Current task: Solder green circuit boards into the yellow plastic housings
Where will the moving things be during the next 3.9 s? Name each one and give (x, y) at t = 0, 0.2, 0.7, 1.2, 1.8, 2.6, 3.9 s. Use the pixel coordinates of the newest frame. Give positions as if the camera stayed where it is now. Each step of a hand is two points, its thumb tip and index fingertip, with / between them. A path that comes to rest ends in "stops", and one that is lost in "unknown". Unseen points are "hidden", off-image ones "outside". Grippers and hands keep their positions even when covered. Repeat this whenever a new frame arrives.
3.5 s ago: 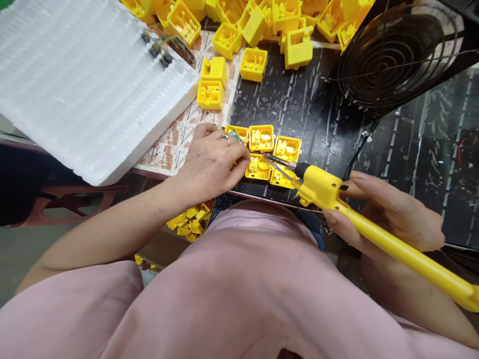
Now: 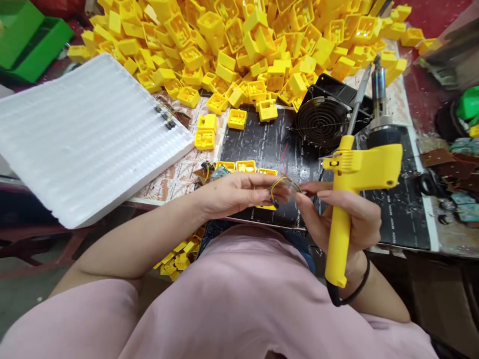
yellow soldering gun: (347, 184) (343, 184) (328, 179) (329, 191) (311, 179) (387, 206) hidden
green circuit board with wires: (278, 189) (280, 187) (247, 162) (262, 188) (236, 192) hidden hidden
left hand: (277, 194)/(287, 184) (281, 193)/(285, 184) (260, 166)/(261, 154) (267, 180)/(268, 177) (266, 175)/(261, 181) (251, 181)/(249, 183) (251, 182)/(247, 184)
right hand: (293, 199)/(314, 195) (294, 198)/(315, 193) (292, 196)/(298, 193) (291, 198)/(294, 198) (280, 194)/(290, 183) (419, 236)/(406, 179) unknown

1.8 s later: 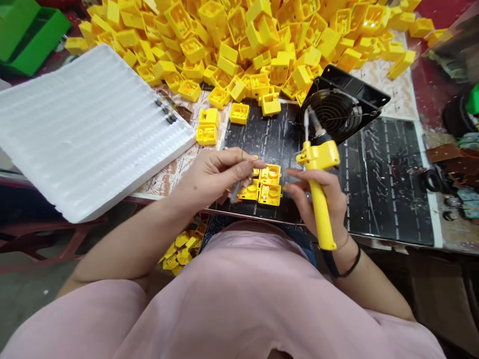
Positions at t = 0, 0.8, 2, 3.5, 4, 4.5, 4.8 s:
yellow soldering gun: (316, 175) (394, 201) hidden (316, 210) (325, 198) (333, 186) (300, 194)
green circuit board with wires: (241, 185) hidden hidden hidden hidden (241, 176) (241, 176)
left hand: (272, 169)/(265, 176) (254, 177)/(251, 179) (254, 178)/(250, 180) (259, 171)/(256, 174) (261, 174)/(261, 177) (171, 82)/(155, 84) (164, 86)/(150, 89)
right hand: (284, 189)/(294, 178) (428, 231)/(415, 174) unknown

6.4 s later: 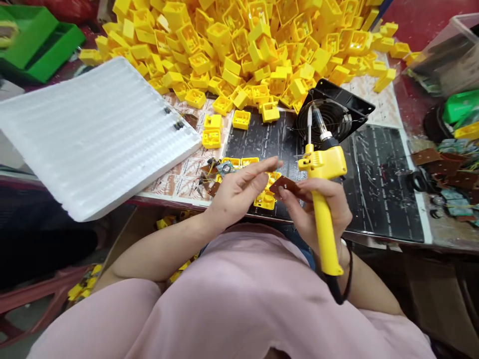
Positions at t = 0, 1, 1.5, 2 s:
yellow soldering gun: (320, 177) (330, 212) (334, 228) (312, 236)
left hand: (274, 177)/(283, 163) (255, 185)/(261, 185) (252, 193)/(249, 198) (256, 195)/(247, 199)

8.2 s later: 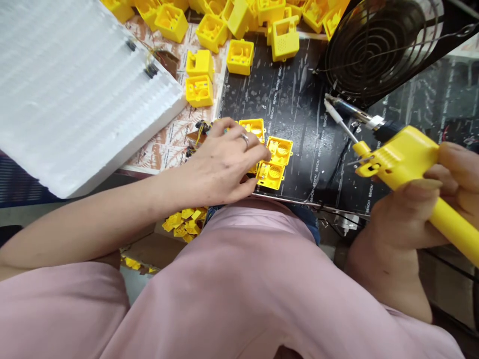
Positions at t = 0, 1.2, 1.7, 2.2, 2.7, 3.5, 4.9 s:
yellow soldering gun: (412, 179) (376, 174) (383, 153) (291, 145) (299, 169) (322, 136) (314, 116)
yellow plastic housing: (199, 91) (199, 91) (204, 133) (217, 155) (219, 150) (220, 162) (220, 162)
yellow plastic housing: (200, 64) (200, 64) (200, 64) (200, 64) (200, 64) (200, 64) (289, 135)
yellow plastic housing: (241, 57) (241, 57) (268, 155) (263, 154) (278, 186) (276, 170) (276, 170)
yellow plastic housing: (213, 32) (207, 26) (274, 117) (262, 112) (249, 166) stops
left hand: (250, 172)/(256, 161) (229, 59)/(225, 14) (267, 151)/(278, 131) (254, 122)/(271, 112) (234, 172)/(247, 134) (220, 123)/(229, 97) (269, 92)/(254, 101)
right hand: (401, 192)/(446, 149) (343, 192)/(406, 157) (356, 184)/(401, 135) (267, 168)/(269, 154) (276, 199)/(277, 181) (277, 183)/(284, 152) (283, 151)/(285, 125)

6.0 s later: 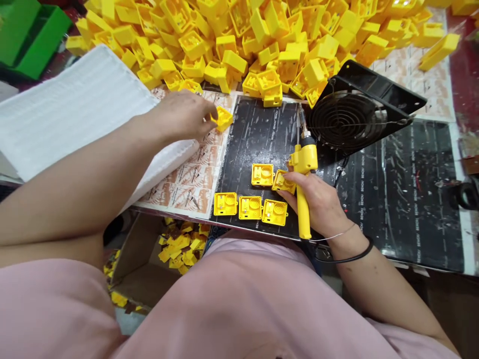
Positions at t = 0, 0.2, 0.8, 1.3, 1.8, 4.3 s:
yellow soldering gun: (303, 168) (304, 167) (293, 171) (307, 186) (314, 195) (275, 241)
yellow plastic housing: (284, 182) (284, 182) (276, 190) (280, 188) stops
yellow plastic housing: (222, 119) (219, 118) (231, 181) (238, 180) stops
left hand: (215, 121)/(217, 116) (219, 123)/(219, 98) (245, 189)/(244, 167) (237, 170)/(235, 137) (201, 115)/(194, 109) (219, 203)/(217, 207)
right hand: (280, 190)/(283, 177) (279, 190)/(282, 175) (272, 204)/(275, 183) (280, 221)/(283, 197) (291, 207)/(290, 207) (271, 248)/(274, 254)

